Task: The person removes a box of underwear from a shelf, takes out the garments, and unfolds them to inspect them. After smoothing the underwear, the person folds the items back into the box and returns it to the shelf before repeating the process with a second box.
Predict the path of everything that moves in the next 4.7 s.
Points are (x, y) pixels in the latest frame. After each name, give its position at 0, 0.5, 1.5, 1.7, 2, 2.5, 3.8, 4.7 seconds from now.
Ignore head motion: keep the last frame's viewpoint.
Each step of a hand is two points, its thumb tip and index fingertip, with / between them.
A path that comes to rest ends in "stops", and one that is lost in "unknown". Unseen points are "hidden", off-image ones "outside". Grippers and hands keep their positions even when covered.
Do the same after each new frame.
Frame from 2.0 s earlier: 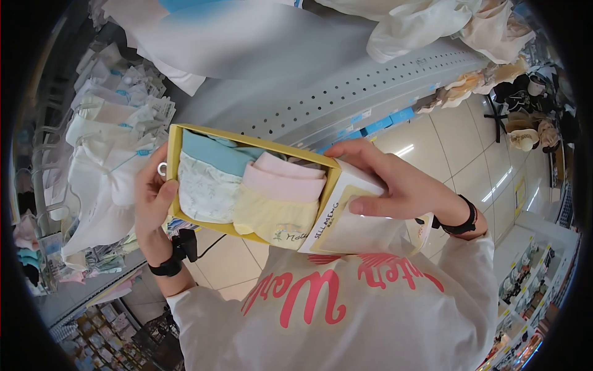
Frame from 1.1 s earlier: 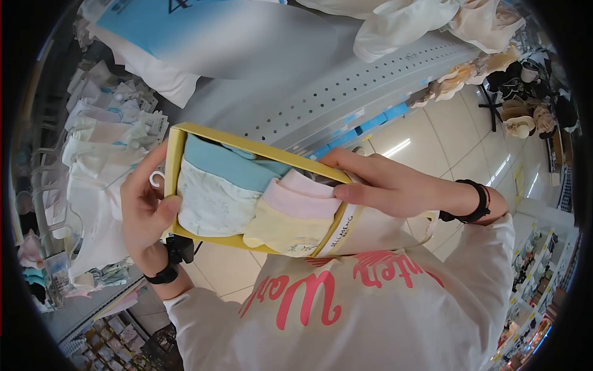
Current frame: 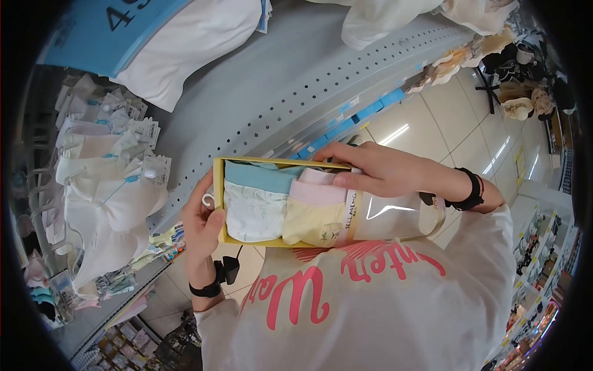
yellow box tray with teal and yellow underwear: (285, 203) (285, 208) (293, 184) (293, 184) (293, 187) (294, 189) (274, 127) (277, 175)
white windowed sleeve of teal and yellow underwear box: (394, 208) (393, 207) (386, 207) (386, 209) (385, 208) (389, 208) (366, 180) (371, 199)
left hand: (222, 211)/(213, 172) (222, 220)/(204, 167) (311, 220)/(324, 212) (306, 225)/(327, 218) (307, 235)/(333, 229) (307, 216)/(335, 193) (231, 111)/(213, 90) (241, 154)/(229, 124)
right hand: (337, 179)/(322, 164) (373, 206)/(351, 173) (368, 201)/(345, 174) (369, 205)/(343, 174) (362, 204)/(339, 177) (370, 207)/(349, 176) (357, 164)/(341, 133) (348, 187)/(332, 158)

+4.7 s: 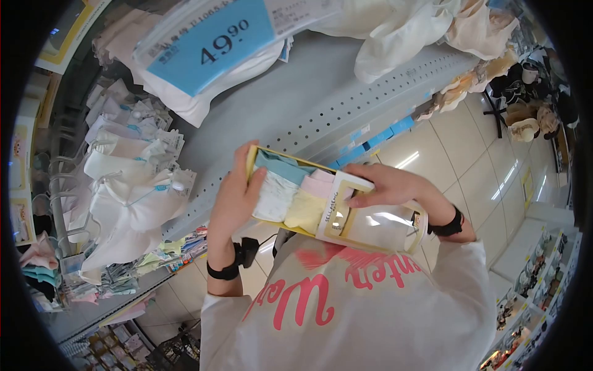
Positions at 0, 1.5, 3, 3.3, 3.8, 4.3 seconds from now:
yellow box tray with teal and yellow underwear: (293, 192) (327, 174) (288, 148) (285, 149) (294, 155) (286, 164)
white windowed sleeve of teal and yellow underwear box: (375, 217) (330, 171) (291, 142) (286, 146) (297, 149) (286, 160)
left hand: (262, 171)/(252, 144) (272, 174)/(272, 147) (246, 161)/(252, 173) (244, 171)/(248, 186) (262, 170)/(249, 160) (250, 189)/(235, 177)
right hand: (355, 205)/(342, 180) (370, 138)/(360, 121) (316, 163)/(268, 126) (319, 163)/(273, 127) (318, 170)/(277, 137) (334, 154)/(316, 113)

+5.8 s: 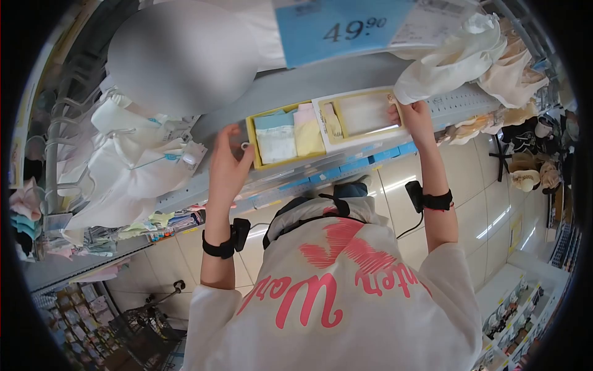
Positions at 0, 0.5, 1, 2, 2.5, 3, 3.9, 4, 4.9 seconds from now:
yellow box tray with teal and yellow underwear: (289, 135) (289, 130) (288, 128) (291, 131) (290, 130) (290, 128) (291, 122) (287, 122) (289, 126)
white windowed sleeve of teal and yellow underwear box: (359, 117) (362, 96) stops
left hand: (251, 148)/(239, 128) (279, 119)/(278, 109) (274, 105)/(268, 105) (259, 127)/(253, 121) (258, 122)/(255, 122) (264, 110)/(260, 112) (260, 108)/(258, 101) (257, 110)/(258, 104) (281, 149)/(279, 118)
right hand: (401, 96)/(396, 98) (314, 121)/(304, 109) (311, 125)/(297, 109) (290, 115)/(288, 109) (290, 114)/(289, 107) (289, 110)/(285, 104) (308, 125)/(297, 103) (307, 127)/(297, 101) (308, 135)/(290, 106)

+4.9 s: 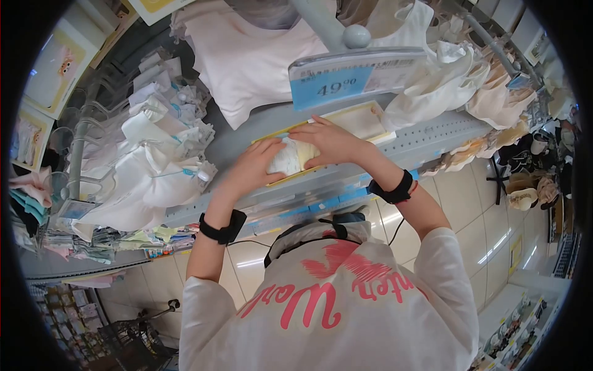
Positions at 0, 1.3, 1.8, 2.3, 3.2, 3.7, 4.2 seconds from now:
yellow box tray with teal and yellow underwear: (292, 154) (321, 156) (331, 185) (417, 182) hidden hidden hidden
white windowed sleeve of teal and yellow underwear box: (357, 125) (326, 155) (335, 185) (419, 178) (546, 60) hidden hidden
left hand: (284, 174)/(283, 146) (303, 191)/(287, 137) (291, 184)/(284, 167) (357, 253)/(325, 203) (439, 266)/(433, 241) (405, 274)/(398, 254) (426, 248)/(418, 222)
right hand: (308, 162)/(294, 136) (342, 178)/(341, 132) (360, 192)/(372, 167) (464, 214)/(457, 167) unknown

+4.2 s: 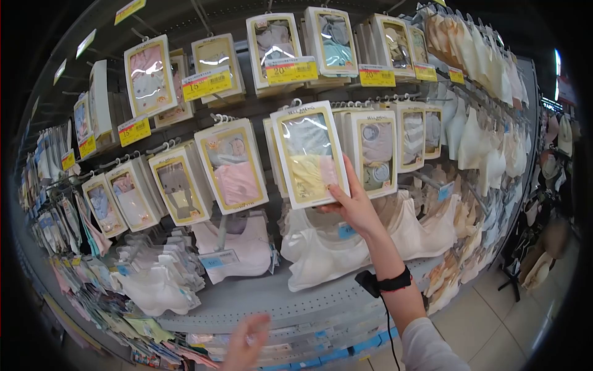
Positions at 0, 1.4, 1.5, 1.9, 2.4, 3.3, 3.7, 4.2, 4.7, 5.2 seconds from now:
yellow box tray with teal and yellow underwear: (310, 155) (306, 159) (305, 158) (303, 167) (303, 167) (303, 167) (303, 167) (303, 167) hidden hidden
white windowed sleeve of teal and yellow underwear box: (310, 155) (306, 158) (305, 158) (304, 166) (304, 166) (304, 166) (304, 166) (304, 166) hidden hidden
white windowed sleeve of pink and strawberry underwear box: (150, 77) (150, 77) (150, 77) (150, 77) (150, 77) (107, 74) (186, 223) (281, 323) (307, 335) (277, 320)
yellow box tray for pink and strawberry underwear: (150, 77) (150, 77) (150, 77) (150, 77) (150, 77) (103, 83) (188, 223) (282, 323) (308, 336) (279, 322)
pink underwear: (147, 61) (147, 61) (147, 61) (147, 61) (147, 61) (101, 54) (175, 197) (264, 321) (292, 338) (263, 321)
white strawberry-print underwear: (152, 90) (152, 90) (152, 90) (152, 90) (152, 90) (93, 89) (196, 244) (303, 330) (322, 335) (293, 322)
left hand: (266, 334)/(263, 321) (292, 99)/(293, 101) (292, 100)/(293, 102) (276, 137)/(280, 120) (122, 105)/(116, 92) (84, 108)/(95, 94) (175, 265)/(163, 236) (230, 311)/(236, 309) (272, 342)/(273, 341) (251, 326)/(252, 320)
right hand: (331, 186)/(343, 156) (333, 186)/(340, 157) (332, 189)/(338, 158) (341, 195)/(339, 173) (197, 129)/(198, 125) (185, 195)/(180, 180) (231, 276)/(228, 232) (328, 310)/(309, 300) (337, 312)/(337, 309) (306, 301)/(307, 307)

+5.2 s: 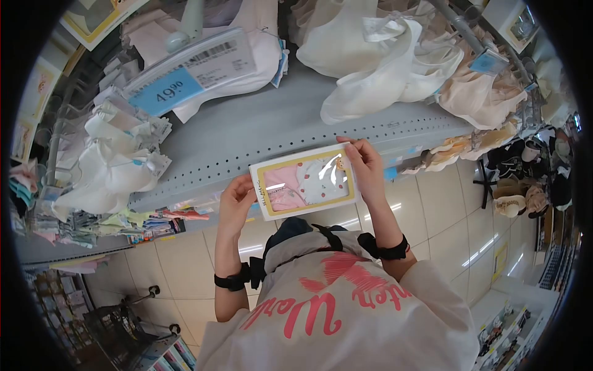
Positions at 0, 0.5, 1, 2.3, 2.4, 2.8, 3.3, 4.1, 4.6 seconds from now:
white windowed sleeve of pink and strawberry underwear box: (304, 181) (296, 164) (357, 119) hidden hidden hidden hidden hidden hidden
yellow box tray for pink and strawberry underwear: (304, 181) (268, 167) (216, 139) (216, 133) stops
pink underwear: (283, 187) (240, 166) (194, 141) (202, 146) (201, 140) (188, 144) (256, 144) (266, 149) (266, 151)
white strawberry-print underwear: (322, 178) (288, 166) (228, 134) (222, 123) (223, 124) (240, 125) (288, 123) stops
left hand: (256, 189)/(255, 177) (228, 165)/(219, 159) (181, 147)/(176, 144) (201, 126)/(193, 125) (197, 121)/(189, 122) (184, 131)/(179, 135) (234, 132)/(230, 137) (231, 134)/(231, 127) (239, 139)/(239, 138)
right hand: (348, 146)/(347, 155) (340, 154)/(339, 158) (395, 102)/(395, 104) (230, 144)/(225, 127) (232, 134)/(226, 121) (262, 127)/(256, 114) (336, 149)/(329, 130) (286, 150)/(290, 141) (308, 155)/(308, 149)

